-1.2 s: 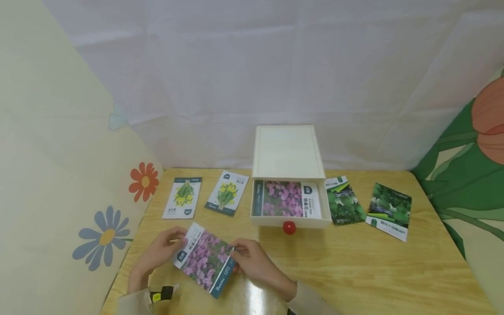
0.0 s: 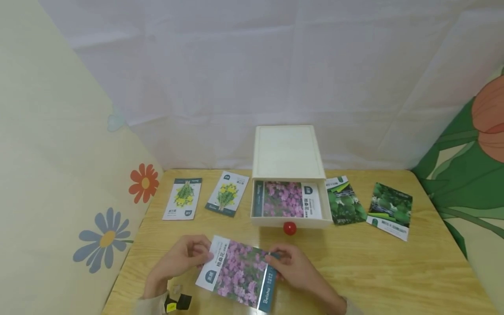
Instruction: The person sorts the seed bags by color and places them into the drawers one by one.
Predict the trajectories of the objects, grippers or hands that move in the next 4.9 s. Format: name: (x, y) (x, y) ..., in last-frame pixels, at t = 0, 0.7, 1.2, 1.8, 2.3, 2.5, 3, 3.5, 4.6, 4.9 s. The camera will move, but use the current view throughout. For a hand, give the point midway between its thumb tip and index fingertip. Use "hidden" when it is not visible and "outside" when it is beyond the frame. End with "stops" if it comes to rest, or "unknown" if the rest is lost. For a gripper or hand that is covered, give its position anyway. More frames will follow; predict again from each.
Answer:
pink flower seed bag: (238, 272) (253, 273) (263, 267) (272, 259) (282, 251) (285, 246) (288, 231) (287, 213) (291, 202) (291, 201)
left hand: (213, 258) (226, 258) (232, 254) (238, 250) (243, 247) (245, 247) (249, 240) (252, 223) (254, 212) (255, 212)
right hand: (267, 262) (288, 260) (301, 259) (313, 260) (324, 252) (326, 247) (330, 233) (332, 225) (334, 212) (333, 210)

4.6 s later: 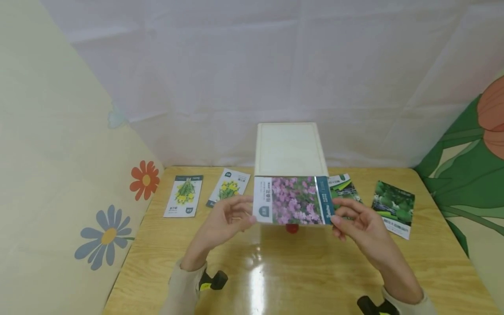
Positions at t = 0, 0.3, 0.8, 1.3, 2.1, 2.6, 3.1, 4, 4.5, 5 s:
left hand: (257, 211) (257, 210) (258, 211) (260, 205) (256, 197) (257, 195) (254, 183) (261, 164) stops
right hand: (336, 211) (335, 209) (335, 207) (336, 199) (333, 201) (334, 207) (335, 218) (293, 234) (291, 231) (291, 229)

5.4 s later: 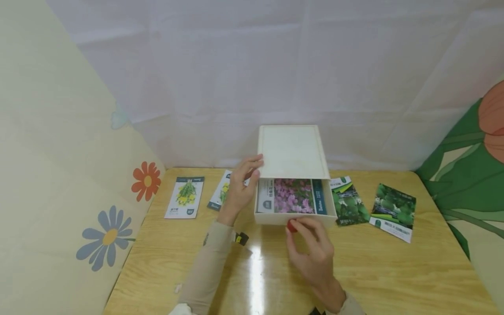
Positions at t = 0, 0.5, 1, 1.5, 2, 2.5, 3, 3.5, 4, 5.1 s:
white upper drawer with red knob: (294, 217) (294, 214) (293, 209) (293, 204) (293, 200) (292, 195) (292, 193) (292, 191) (293, 190) (293, 186)
right hand: (293, 228) (293, 224) (292, 218) (292, 212) (290, 208) (290, 203) (290, 201) (290, 200) (290, 199) (291, 192)

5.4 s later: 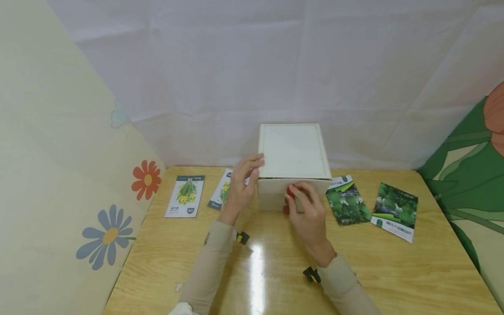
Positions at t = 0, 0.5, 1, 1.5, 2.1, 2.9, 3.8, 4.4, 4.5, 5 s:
white middle drawer with red knob: (278, 199) (278, 199) (278, 199) (278, 199) (278, 199) (286, 197) (286, 197) (289, 197) stops
right hand: (291, 192) (291, 190) (291, 190) (290, 189) (295, 194) (290, 201) (289, 202) (290, 205) (290, 206) (290, 210)

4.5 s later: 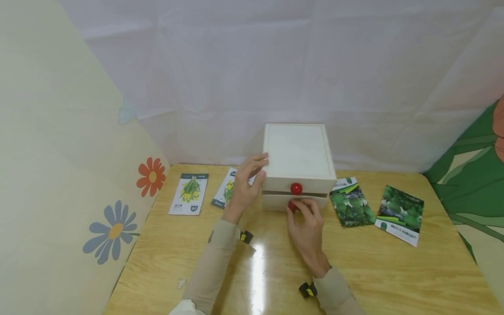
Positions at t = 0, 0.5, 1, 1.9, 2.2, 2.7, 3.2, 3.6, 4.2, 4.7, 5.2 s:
white middle drawer with red knob: (291, 200) (293, 202) (294, 203) (295, 206) (296, 208) (296, 210) (296, 213) (297, 214) (297, 217) stops
right hand: (293, 207) (292, 211) (293, 216) (293, 221) (294, 224) (295, 228) (295, 234) (295, 237) (295, 243) (297, 247) (298, 248)

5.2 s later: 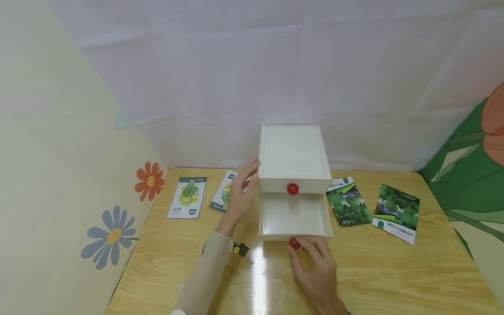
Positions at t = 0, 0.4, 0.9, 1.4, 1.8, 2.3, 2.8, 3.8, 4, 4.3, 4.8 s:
left hand: (260, 170) (248, 188) (236, 205) (223, 197) (226, 184) (230, 176) (235, 177) (231, 183) (229, 184) (225, 181) (221, 181)
right hand: (295, 247) (281, 258) (254, 260) (238, 241) (235, 232) (234, 229) (237, 223) (240, 213) stops

